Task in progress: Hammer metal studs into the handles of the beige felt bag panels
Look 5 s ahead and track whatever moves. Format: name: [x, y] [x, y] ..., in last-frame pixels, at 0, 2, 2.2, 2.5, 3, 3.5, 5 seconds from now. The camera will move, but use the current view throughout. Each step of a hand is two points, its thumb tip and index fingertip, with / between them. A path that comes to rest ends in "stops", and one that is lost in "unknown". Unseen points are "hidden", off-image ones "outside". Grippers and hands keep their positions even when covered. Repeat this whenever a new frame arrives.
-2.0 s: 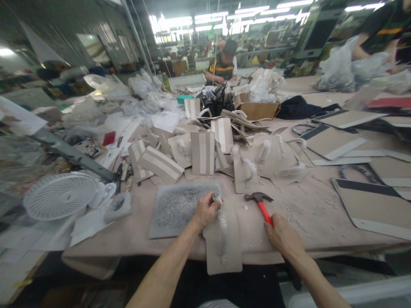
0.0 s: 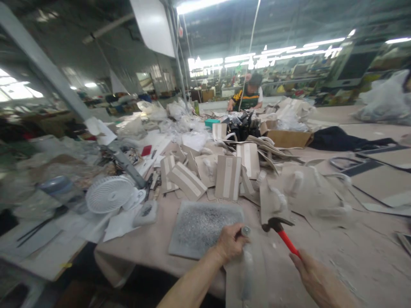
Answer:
claw hammer with red and black handle: [294, 251] [298, 266] [298, 266] [298, 266] [298, 266] [298, 269] [286, 252]
metal punch wrapped in white tape: [245, 234] hidden [136, 286] [191, 236] [234, 218] [234, 219] [237, 228]
beige felt panel with wrapped handle: [274, 202] [273, 199] [277, 204] [241, 258] [241, 262] [242, 264] [242, 267]
right hand: [291, 254]/[295, 261] [275, 196]/[278, 194] [278, 189]/[284, 182] [245, 257]/[244, 238] [239, 270]/[238, 253] [296, 269]/[298, 269] [284, 253]/[288, 263]

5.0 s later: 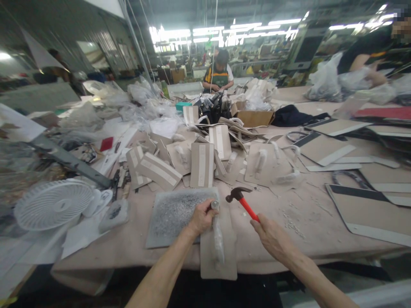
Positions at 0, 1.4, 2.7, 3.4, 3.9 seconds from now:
claw hammer with red and black handle: [255, 218] [263, 229] [257, 222] [252, 223] [250, 217]
metal punch wrapped in white tape: [215, 207] [204, 203] [217, 210] stops
left hand: [216, 211]/[219, 207] [211, 207]/[209, 202] [218, 214]/[221, 209] stops
right hand: [254, 220]/[257, 227] [214, 233]/[218, 219] [250, 225]/[255, 234] [249, 228]/[253, 234] [222, 235]/[224, 223]

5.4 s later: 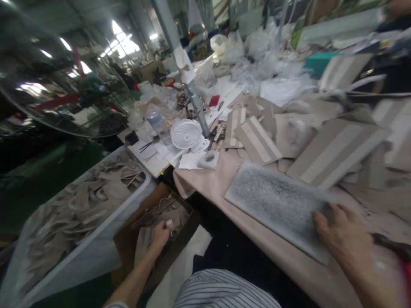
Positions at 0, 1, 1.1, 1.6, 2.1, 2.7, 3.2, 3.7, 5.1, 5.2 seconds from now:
claw hammer with red and black handle: [406, 267] [406, 267] [406, 267] [406, 267] [406, 267] [406, 267] outside outside outside outside
metal punch wrapped in white tape: hidden [230, 188] [232, 188] [257, 197] [262, 195] [319, 216] [320, 219] [321, 226] stops
beige felt panel with stripes and handle: [334, 154] [334, 154] [334, 154] [330, 165] [317, 262] [344, 286] [353, 286] [334, 281] [344, 292] [346, 282]
grey pitted punching board: [283, 208] [277, 214] [280, 215] stops
right hand: [315, 209]/[322, 200] [309, 215]/[319, 203] [316, 211]/[321, 201] [322, 170]/[324, 170] [327, 261]/[312, 249] [334, 264]/[331, 270] [398, 288]/[382, 280] outside [340, 277]/[323, 250] [315, 268]/[302, 252]

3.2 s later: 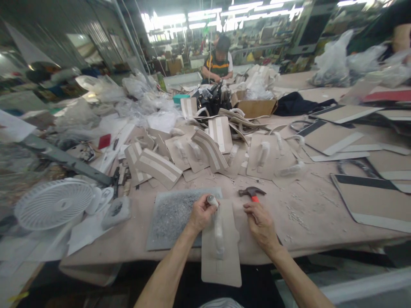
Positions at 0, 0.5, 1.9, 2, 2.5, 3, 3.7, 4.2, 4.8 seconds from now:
claw hammer with red and black handle: [264, 221] [265, 229] [264, 222] [264, 222] [264, 222] [264, 222] [262, 228] [294, 195] [260, 215]
metal punch wrapped in white tape: [212, 201] [216, 205] [217, 206] [216, 206] [205, 194] [212, 200] [218, 206] stops
beige felt panel with stripes and handle: [220, 241] [216, 246] [219, 250] [218, 242] [222, 237] [220, 241] [223, 244] [221, 243] [219, 247]
left hand: [217, 206]/[216, 201] [217, 210]/[220, 205] [220, 212]/[222, 201] [220, 209]/[221, 203] [211, 196]/[209, 192] [218, 203]/[216, 199] [220, 209]/[222, 205] stops
right hand: [248, 213]/[244, 214] [255, 215]/[257, 219] [231, 232]/[220, 222] [221, 238]/[213, 234] [226, 228]/[225, 214] [225, 227]/[226, 214] [255, 214]/[264, 221] [272, 201]/[273, 208] [256, 215]/[257, 218]

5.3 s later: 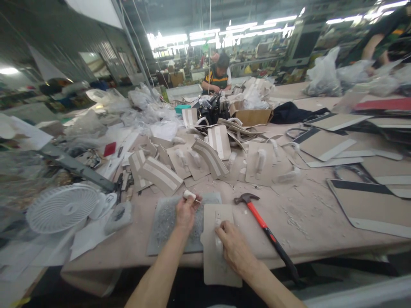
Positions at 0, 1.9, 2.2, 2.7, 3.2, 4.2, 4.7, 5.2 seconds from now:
claw hammer with red and black handle: [265, 228] [265, 228] [265, 228] [265, 228] [265, 228] [262, 225] [259, 217] [291, 201]
metal punch wrapped in white tape: [190, 197] hidden [199, 247] [226, 290] [190, 244] [210, 206] [216, 209] [215, 209]
beige felt panel with stripes and handle: [161, 176] hidden [192, 218] [212, 232] [230, 229] [220, 243] stops

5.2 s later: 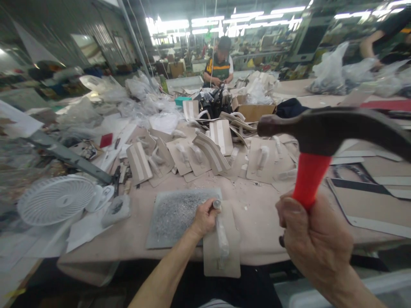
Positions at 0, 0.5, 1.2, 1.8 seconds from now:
claw hammer with red and black handle: [303, 201] [261, 220] [268, 224] [268, 224]
metal punch wrapped in white tape: [216, 205] [216, 206] [191, 181] [213, 200]
beige felt panel with stripes and handle: [222, 240] [221, 240] [215, 223] [221, 240]
left hand: [218, 211]/[220, 206] [218, 211]/[220, 206] [200, 185]/[194, 181] [219, 204]/[217, 198]
right hand: [274, 206]/[274, 213] [259, 221]/[261, 225] [232, 228]/[228, 222] [221, 227]/[223, 216]

